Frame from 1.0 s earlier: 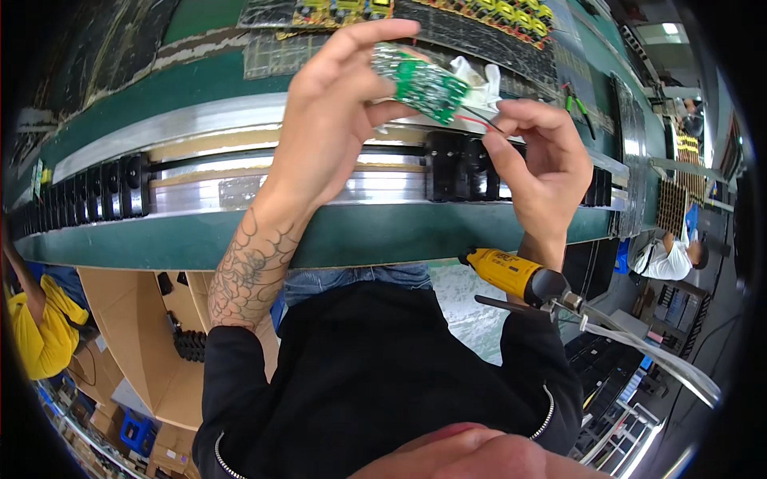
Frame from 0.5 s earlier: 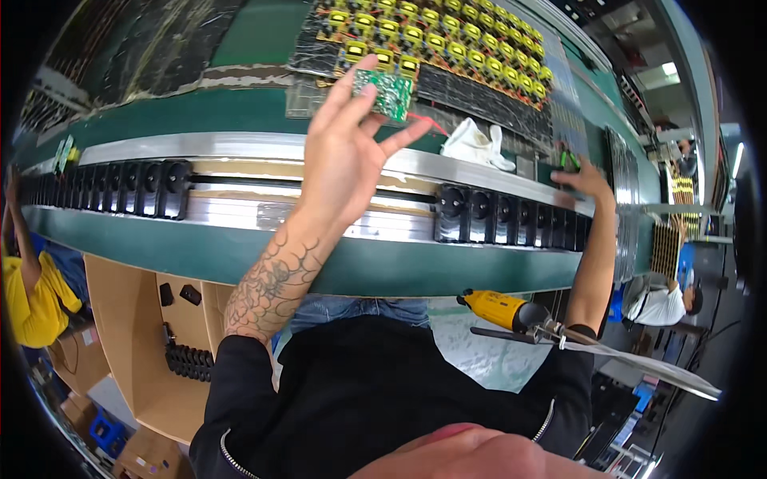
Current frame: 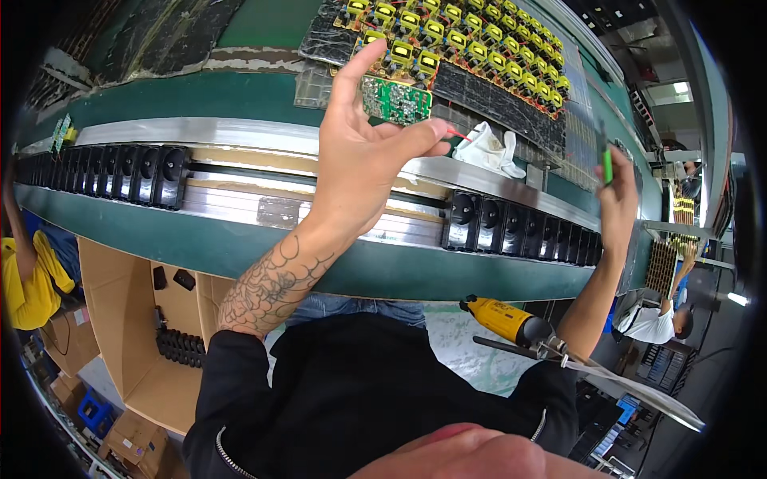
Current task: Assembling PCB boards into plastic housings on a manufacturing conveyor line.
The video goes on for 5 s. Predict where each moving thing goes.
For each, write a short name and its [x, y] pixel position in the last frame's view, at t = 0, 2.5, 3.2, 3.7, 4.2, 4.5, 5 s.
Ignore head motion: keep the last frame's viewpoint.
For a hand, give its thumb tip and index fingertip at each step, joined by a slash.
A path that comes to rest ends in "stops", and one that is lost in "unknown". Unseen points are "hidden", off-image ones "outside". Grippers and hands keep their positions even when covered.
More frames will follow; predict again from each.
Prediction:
green circuit board with red and black wires: [397, 101] [415, 117] stops
green-handled wire cutters: [605, 158] [526, 204] stops
left hand: [426, 131]/[381, 55] [446, 159]/[412, 58] [450, 163]/[417, 59] unknown
right hand: [599, 184]/[604, 150] [545, 236]/[542, 188] stops

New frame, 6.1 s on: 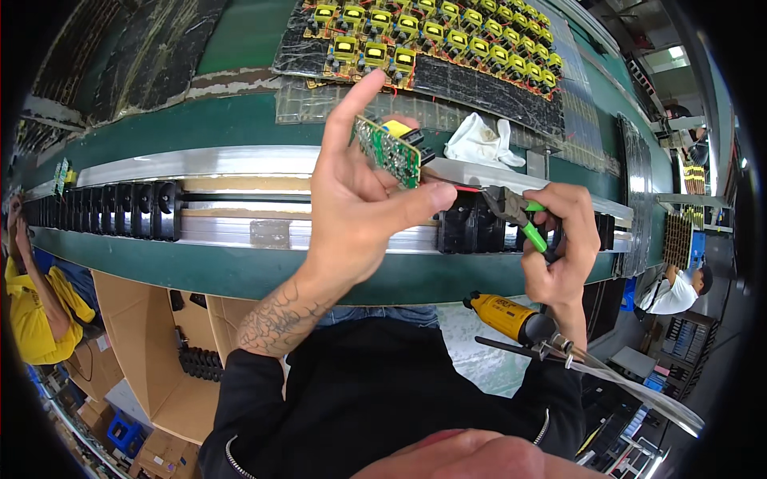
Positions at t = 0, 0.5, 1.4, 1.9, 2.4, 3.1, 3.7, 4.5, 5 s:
green circuit board with red and black wires: [389, 151] [379, 161] [384, 176] [387, 185] [418, 111] [479, 132] [470, 149] [460, 156] [457, 159]
green-handled wire cutters: [518, 213] [516, 220] [510, 233] [516, 228] [587, 137] [570, 148] stops
left hand: [439, 201]/[376, 81] [427, 211]/[348, 85] unknown
right hand: [532, 247]/[527, 200] [528, 249]/[526, 200] [518, 262]/[517, 211] [523, 256]/[520, 211] [585, 149]/[591, 136] [474, 202]/[472, 188] [462, 198]/[464, 199] [463, 203]/[463, 204] [551, 352]/[520, 296]

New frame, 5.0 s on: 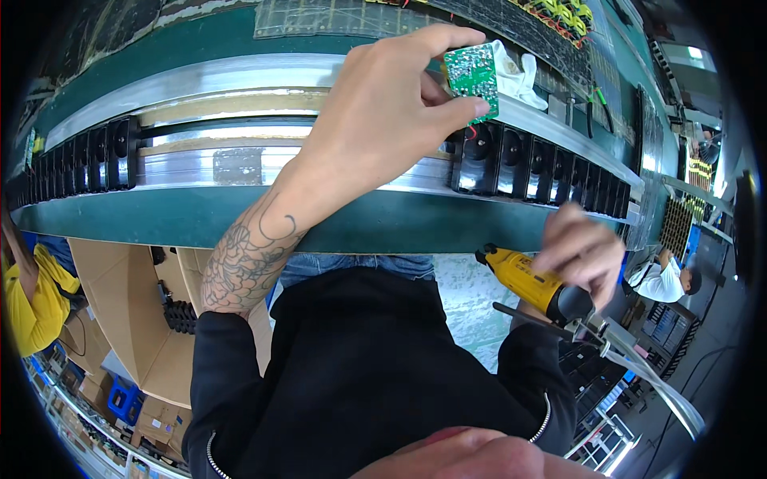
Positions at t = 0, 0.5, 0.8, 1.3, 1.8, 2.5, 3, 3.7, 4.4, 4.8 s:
green circuit board with red and black wires: [472, 81] [460, 75] [453, 73] [453, 73] [453, 73] [469, 80] [490, 92] [486, 87] stops
yellow pneumatic tool: [535, 284] [551, 168] [539, 158] [541, 152] [540, 153] [508, 278] [508, 278] [508, 278] [508, 278] [515, 303]
left hand: [456, 109]/[455, 51] [461, 106]/[457, 39] [466, 103]/[462, 36] [453, 99]/[443, 41] [451, 98]/[440, 43] [467, 102]/[467, 50] [484, 119]/[497, 53] [477, 112]/[486, 58] [478, 115]/[489, 51] [478, 113]/[497, 53]
right hand: [570, 324]/[544, 255] [550, 154]/[566, 110] [523, 136]/[553, 104] [516, 138]/[542, 107] [516, 137]/[538, 104] [560, 230]/[545, 170] [490, 139]/[491, 136] [490, 137]/[489, 136] [494, 145]/[493, 135] [529, 353]/[515, 330]

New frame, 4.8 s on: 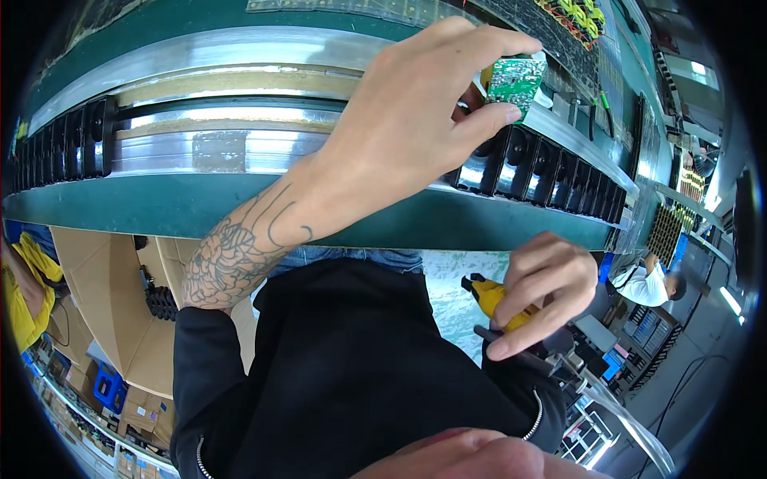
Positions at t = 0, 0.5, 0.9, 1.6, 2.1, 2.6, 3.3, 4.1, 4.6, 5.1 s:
green circuit board with red and black wires: [515, 84] [526, 96] [524, 98] [525, 97] [497, 70] [307, 29] [168, 37] stops
green circuit board with red and black wires: hidden hidden hidden hidden hidden outside outside [593, 98] [573, 118] [565, 114]
yellow pneumatic tool: [513, 311] [573, 180] [569, 167] [569, 164] [530, 305] [530, 320] stops
black plastic housing: [482, 164] [482, 164] [482, 164] [482, 164] [490, 159] [298, 114] [192, 118] stops
left hand: [495, 110]/[525, 50] [495, 113]/[544, 66] [497, 118]/[536, 76] [496, 117]/[536, 74] [495, 113]/[529, 53] [326, 175]/[320, 148] [382, 203]/[408, 150] [586, 103]/[575, 54] [563, 127]/[560, 77] [554, 126]/[553, 83]
right hand: [521, 362]/[513, 340] [601, 170]/[634, 150] [580, 145]/[611, 130] [571, 143]/[603, 130] [507, 339]/[532, 289] [601, 209]/[606, 195] outside [550, 148]/[553, 122] [524, 146]/[529, 148] [520, 145]/[527, 149]

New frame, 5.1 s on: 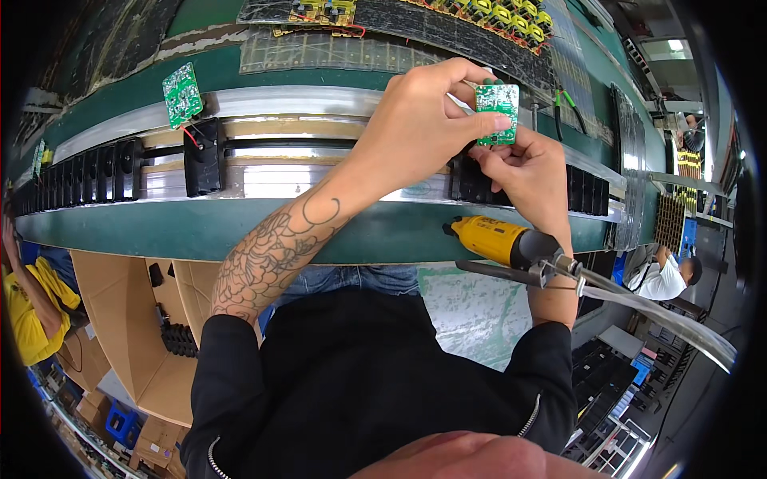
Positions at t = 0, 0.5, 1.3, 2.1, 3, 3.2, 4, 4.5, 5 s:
green circuit board with red and black wires: [496, 114] [494, 114] [488, 115] [484, 113] [479, 121] [481, 122] [477, 121] [474, 123] [470, 124]
left hand: [494, 128]/[489, 91] [489, 128]/[482, 92] [485, 128]/[478, 92] [480, 127]/[469, 88] [475, 134]/[471, 100] unknown

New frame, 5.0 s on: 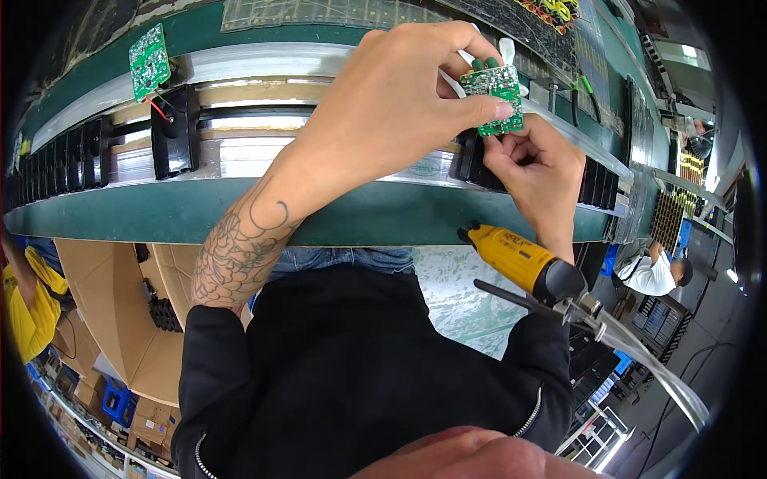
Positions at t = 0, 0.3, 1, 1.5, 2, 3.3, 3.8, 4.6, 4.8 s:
green circuit board with red and black wires: [494, 99] [493, 97] [482, 48] [419, 45] [450, 94] [416, 77] [417, 77] [420, 77] [407, 68]
green-handled wire cutters: [584, 91] [584, 91] [584, 91] [577, 82] [643, 114] [530, 112] [531, 110] [527, 113] [532, 103]
left hand: [489, 112]/[485, 72] [489, 112]/[480, 74] [491, 47]/[474, 20] [451, 19]/outside [494, 43]/[498, 32] [493, 56]/[501, 31] [490, 55]/[497, 34] [486, 59]/[494, 36] [481, 57]/[485, 35]
right hand: [494, 145]/[500, 142] [491, 140]/[501, 144] [549, 124]/[558, 76] [570, 108]/[581, 84] [620, 129]/[614, 103] [521, 164]/[500, 113] [518, 163]/[500, 119] [520, 168]/[497, 125] [534, 155]/[516, 120]

